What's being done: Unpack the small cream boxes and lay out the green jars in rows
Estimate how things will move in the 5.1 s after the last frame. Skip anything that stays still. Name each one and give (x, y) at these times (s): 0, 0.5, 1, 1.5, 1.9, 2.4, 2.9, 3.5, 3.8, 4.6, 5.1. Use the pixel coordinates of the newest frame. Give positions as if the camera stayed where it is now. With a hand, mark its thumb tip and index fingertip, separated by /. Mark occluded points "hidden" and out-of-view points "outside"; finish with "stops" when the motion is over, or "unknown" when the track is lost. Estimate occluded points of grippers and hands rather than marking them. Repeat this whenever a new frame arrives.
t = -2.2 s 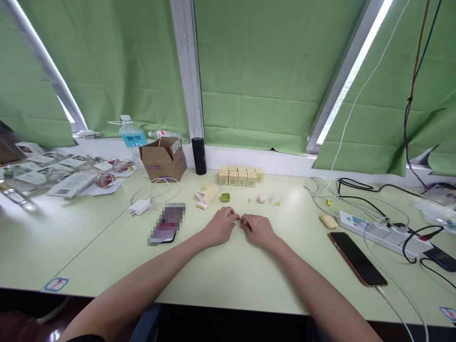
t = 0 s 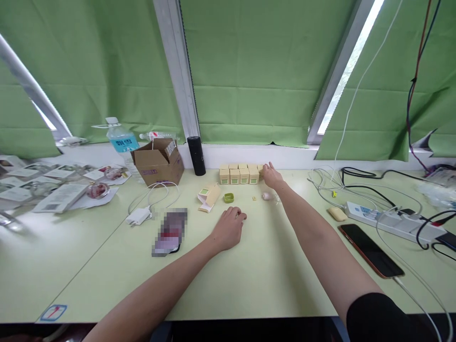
small cream box: (261, 172) (266, 172) (254, 215) (246, 222) (246, 219) (246, 219) (245, 213) (247, 220) (248, 221) (248, 218) (247, 214)
left hand: (239, 224)/(246, 222) (239, 224)/(246, 222) (232, 219)/(237, 209) (234, 226)/(241, 206) (240, 228)/(245, 204) (247, 228)/(245, 211) (242, 223)/(244, 206) (238, 226)/(250, 211) (239, 226)/(252, 213) (238, 225)/(247, 211) (238, 221)/(246, 211)
right hand: (265, 177)/(261, 171) (270, 174)/(268, 165) (257, 214)/(261, 198) (254, 233)/(251, 211) (262, 218)/(256, 207) (261, 214)/(258, 207) (258, 206)/(258, 202) (251, 224)/(249, 205) (251, 227)/(248, 203) (260, 220)/(259, 198) (265, 206)/(268, 195)

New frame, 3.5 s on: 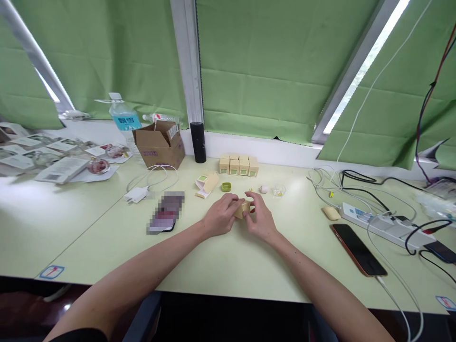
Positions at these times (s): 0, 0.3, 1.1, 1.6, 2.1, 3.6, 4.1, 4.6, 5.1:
small cream box: (242, 209) (242, 210) (242, 207) (241, 204) (242, 202) (241, 207) (238, 202) (229, 195) (229, 192)
green square jar: hidden hidden hidden hidden hidden hidden (247, 200) (261, 197) (259, 201)
left hand: (232, 215)/(245, 201) (233, 215)/(247, 204) (232, 214)/(243, 201) (233, 210)/(242, 202) (234, 209)/(244, 193) (232, 212)/(247, 198) (231, 210)/(243, 193) (229, 204)/(233, 185) (229, 193)/(224, 182)
right hand: (245, 214)/(245, 195) (245, 217)/(244, 194) (254, 211)/(255, 190) (260, 198)/(265, 188) (257, 203)/(248, 201) (244, 208)/(245, 208) (254, 197)/(255, 201) (264, 191)/(265, 196) (263, 195)/(262, 195)

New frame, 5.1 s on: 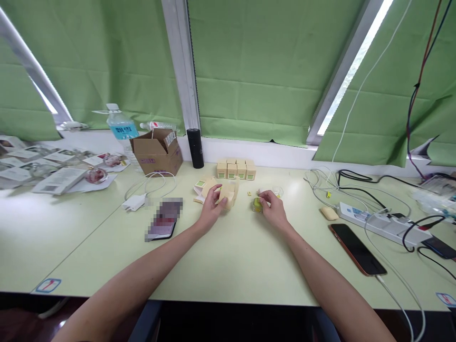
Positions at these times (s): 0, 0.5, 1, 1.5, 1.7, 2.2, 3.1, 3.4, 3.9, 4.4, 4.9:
small cream box: (227, 197) (235, 197) (241, 206) (244, 201) (244, 201) (243, 201) (243, 203) (241, 206) (241, 202) (240, 205) (245, 207)
left hand: (227, 197)/(222, 186) (226, 196)/(233, 193) (232, 200)/(235, 199) (239, 210)/(235, 197) (239, 210)/(235, 197) (240, 209)/(235, 199) (237, 223)/(236, 202) (242, 215)/(236, 200) (237, 209)/(236, 202) (245, 220)/(237, 200) (239, 208)/(239, 209)
right hand: (261, 198)/(260, 198) (244, 207)/(244, 198) (248, 205)/(245, 201) (250, 201)/(249, 198) (249, 201)/(248, 198) (248, 203)/(247, 198) (249, 202)/(249, 196) (247, 203)/(248, 198) (246, 203)/(247, 199) (246, 203)/(249, 198) (247, 207)/(251, 201)

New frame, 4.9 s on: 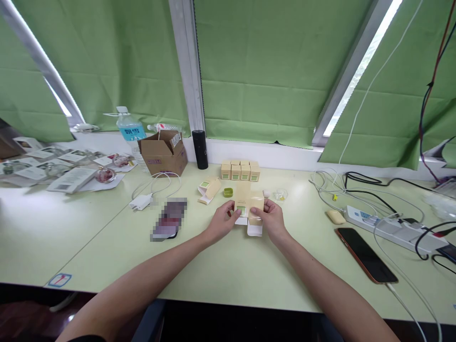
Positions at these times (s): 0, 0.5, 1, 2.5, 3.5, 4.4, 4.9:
small cream box: (249, 208) (244, 206) (185, 172) (198, 187) stops
green square jar: hidden hidden (264, 204) (263, 205) (247, 216) (252, 207) (243, 207)
clear plastic lid: hidden hidden hidden (262, 212) (244, 222) (247, 220) (247, 220)
left hand: (242, 209)/(242, 210) (238, 204)/(233, 211) (180, 173)/(174, 178) (238, 212)/(236, 216) (247, 225)/(245, 213) (248, 223)/(246, 203) (242, 212)/(242, 201)
right hand: (250, 208)/(255, 203) (249, 207)/(251, 201) (245, 208)/(246, 206) (268, 196)/(268, 199) (248, 214)/(246, 213) (256, 201)/(255, 205) (253, 204)/(253, 205)

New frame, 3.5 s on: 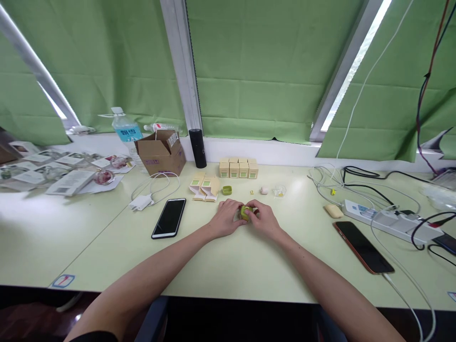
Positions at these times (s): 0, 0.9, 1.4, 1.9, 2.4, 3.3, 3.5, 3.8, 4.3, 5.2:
green square jar: (246, 213) (251, 204) (242, 204) (231, 196) (232, 195) (233, 196) (239, 203) (241, 206) (241, 205) (244, 203)
clear plastic lid: (243, 219) (246, 217) (246, 217) (245, 211) (295, 185) (290, 191) stops
left hand: (247, 222)/(245, 210) (247, 219)/(245, 201) (242, 209)/(241, 198) (236, 198)/(229, 191) (236, 198)/(230, 192) (237, 199)/(231, 192) (240, 206)/(236, 198) (243, 212)/(241, 203) (242, 210)/(240, 202) (240, 204)/(240, 196)
right hand: (247, 211)/(245, 210) (254, 197)/(254, 202) (251, 201)/(251, 202) (251, 218)/(247, 220) (299, 192)/(294, 189) (289, 192)/(285, 189) (268, 193)/(264, 196) (256, 192)/(253, 196) (255, 189)/(252, 192) (245, 208)/(244, 200)

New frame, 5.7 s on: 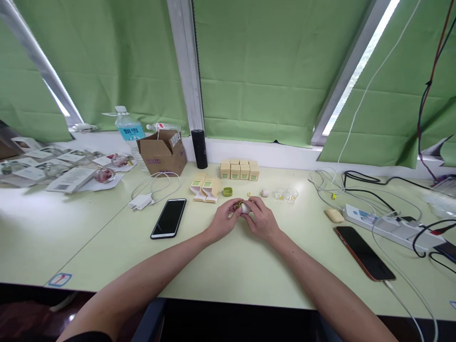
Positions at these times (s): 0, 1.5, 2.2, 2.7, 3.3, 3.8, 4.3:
small white rounded insert: (245, 208) (245, 205) (261, 189) (256, 191) stops
right hand: (243, 213)/(242, 203) (245, 210)/(243, 203) (260, 190)/(261, 186) (257, 194)/(255, 191) (261, 194)/(257, 186) (243, 216)/(247, 209) (241, 215)/(244, 203)

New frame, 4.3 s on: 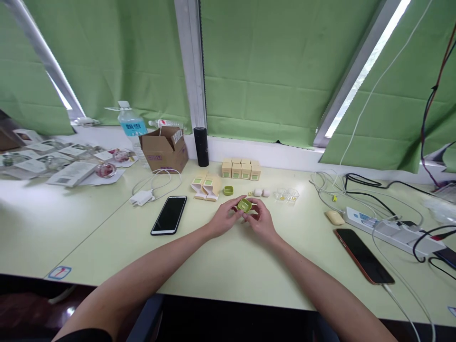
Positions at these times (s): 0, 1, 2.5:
left hand: (245, 211)/(248, 197) (241, 208)/(242, 204) (242, 211)/(241, 194)

